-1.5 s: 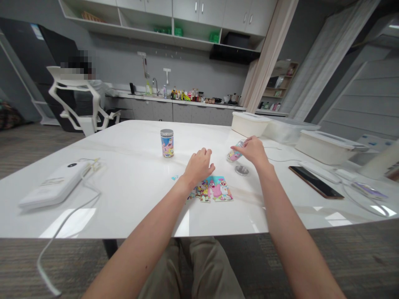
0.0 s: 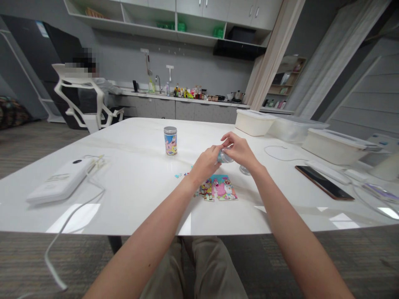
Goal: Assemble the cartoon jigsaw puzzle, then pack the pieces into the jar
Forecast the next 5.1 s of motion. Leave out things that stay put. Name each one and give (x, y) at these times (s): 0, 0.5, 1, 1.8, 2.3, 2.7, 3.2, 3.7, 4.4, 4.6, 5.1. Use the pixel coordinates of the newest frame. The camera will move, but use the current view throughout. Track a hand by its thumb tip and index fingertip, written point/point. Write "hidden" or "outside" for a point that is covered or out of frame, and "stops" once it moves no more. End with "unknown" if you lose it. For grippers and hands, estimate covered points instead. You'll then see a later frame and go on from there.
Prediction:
open clear jar with cartoon label: (223, 156) (225, 155) (225, 154) (222, 151) (221, 149) (237, 149) stops
left hand: (220, 162)/(226, 150) (221, 163)/(223, 150) (223, 162)/(225, 150) (224, 157)/(220, 140) (220, 152)/(215, 140) (202, 151)/(198, 152) (199, 175)/(199, 164) (196, 176)/(200, 176) (199, 178)/(199, 174) (200, 180)/(198, 175) (195, 176)/(197, 177)
right hand: (226, 151)/(221, 142) (229, 149)/(224, 141) (226, 149)/(224, 145) (228, 142)/(225, 141) (222, 145)/(225, 135) (235, 147)/(241, 136) (217, 159)/(214, 159) (210, 184)/(208, 176) (205, 177)/(203, 174) (206, 174)/(204, 173) (210, 178)/(211, 176)

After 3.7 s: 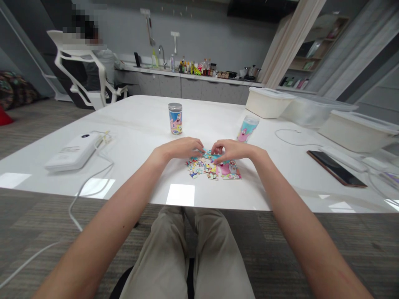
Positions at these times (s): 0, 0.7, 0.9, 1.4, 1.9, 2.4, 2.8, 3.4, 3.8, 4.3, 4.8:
left hand: (200, 155)/(205, 156) (203, 157)/(204, 154) (204, 160)/(203, 155) (200, 155)/(202, 156) (211, 171)/(213, 165) (212, 167)/(210, 164) (213, 172)/(214, 165) (210, 170)/(211, 163) (211, 165)/(208, 164) (208, 163)/(208, 155) (209, 169)/(207, 166)
right hand: (214, 164)/(212, 156) (209, 157)/(207, 154) (210, 154)/(209, 153) (214, 158)/(215, 156) (216, 167)/(215, 163) (219, 164)/(216, 161) (219, 163)/(216, 162) (219, 165)/(217, 163) (219, 165)/(216, 162) (219, 166)/(218, 166) (220, 170)/(219, 168)

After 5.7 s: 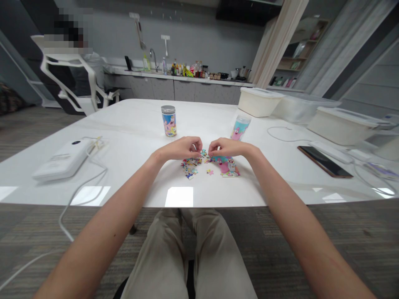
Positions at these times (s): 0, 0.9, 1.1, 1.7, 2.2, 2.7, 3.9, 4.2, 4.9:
left hand: (203, 157)/(201, 153) (197, 154)/(196, 151) (204, 153)/(204, 152) (207, 157)/(207, 157) (196, 153)/(198, 155) (208, 164)/(207, 159) (202, 160)/(206, 159) (202, 161)/(205, 159) (201, 151)/(204, 151)
right hand: (209, 156)/(208, 158) (214, 163)/(214, 157) (214, 163)/(215, 158) (213, 157)/(216, 158) (216, 153)/(215, 157) (214, 158)/(212, 156) (214, 159)/(213, 159) (214, 156)/(209, 153) (215, 150)/(210, 150)

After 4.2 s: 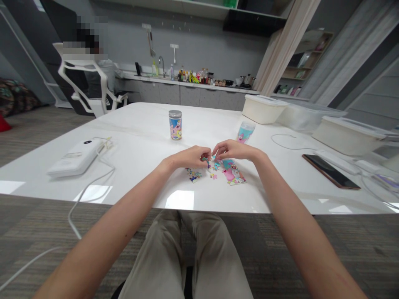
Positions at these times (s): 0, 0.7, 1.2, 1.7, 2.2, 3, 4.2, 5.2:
left hand: (206, 165)/(209, 163) (206, 155)/(208, 155) (198, 152)/(200, 150) (188, 149)/(188, 150) (211, 165)/(208, 154) (202, 152)/(201, 151) (193, 157)/(186, 156) (190, 156)/(188, 155)
right hand: (218, 160)/(213, 157) (219, 155)/(214, 154) (211, 160)/(210, 157) (213, 159)/(209, 157) (215, 150)/(212, 153) (216, 157)/(212, 154) (216, 155)/(213, 154) (220, 154)/(218, 153)

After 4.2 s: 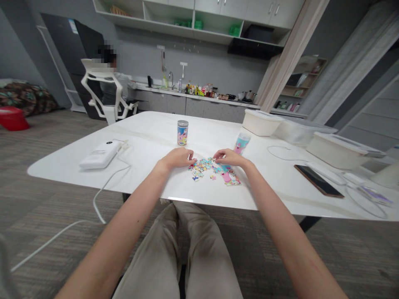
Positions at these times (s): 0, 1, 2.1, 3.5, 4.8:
left hand: (196, 161)/(190, 160) (193, 160)/(191, 159) (194, 160)/(195, 158) (195, 159)/(195, 157) (205, 160)/(202, 159)
right hand: (216, 161)/(214, 160) (219, 160)/(218, 159) (227, 171)/(225, 168) (226, 169)/(227, 166) (208, 160)/(206, 161)

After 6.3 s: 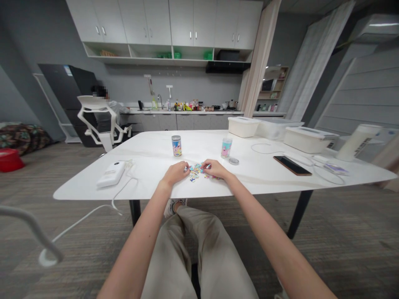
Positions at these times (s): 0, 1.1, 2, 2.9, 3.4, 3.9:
cartoon jigsaw puzzle pieces: (199, 170) (207, 170) (208, 171) (209, 169) (212, 170) (213, 170)
left hand: (189, 170)/(188, 169) (195, 173)/(196, 167) (195, 173)/(196, 169) (205, 170)/(206, 166) (211, 170)/(212, 169) (214, 169)/(214, 169)
right hand: (205, 171)/(201, 170) (215, 162)/(209, 161) (216, 164)/(210, 164) (211, 178)/(212, 167) stops

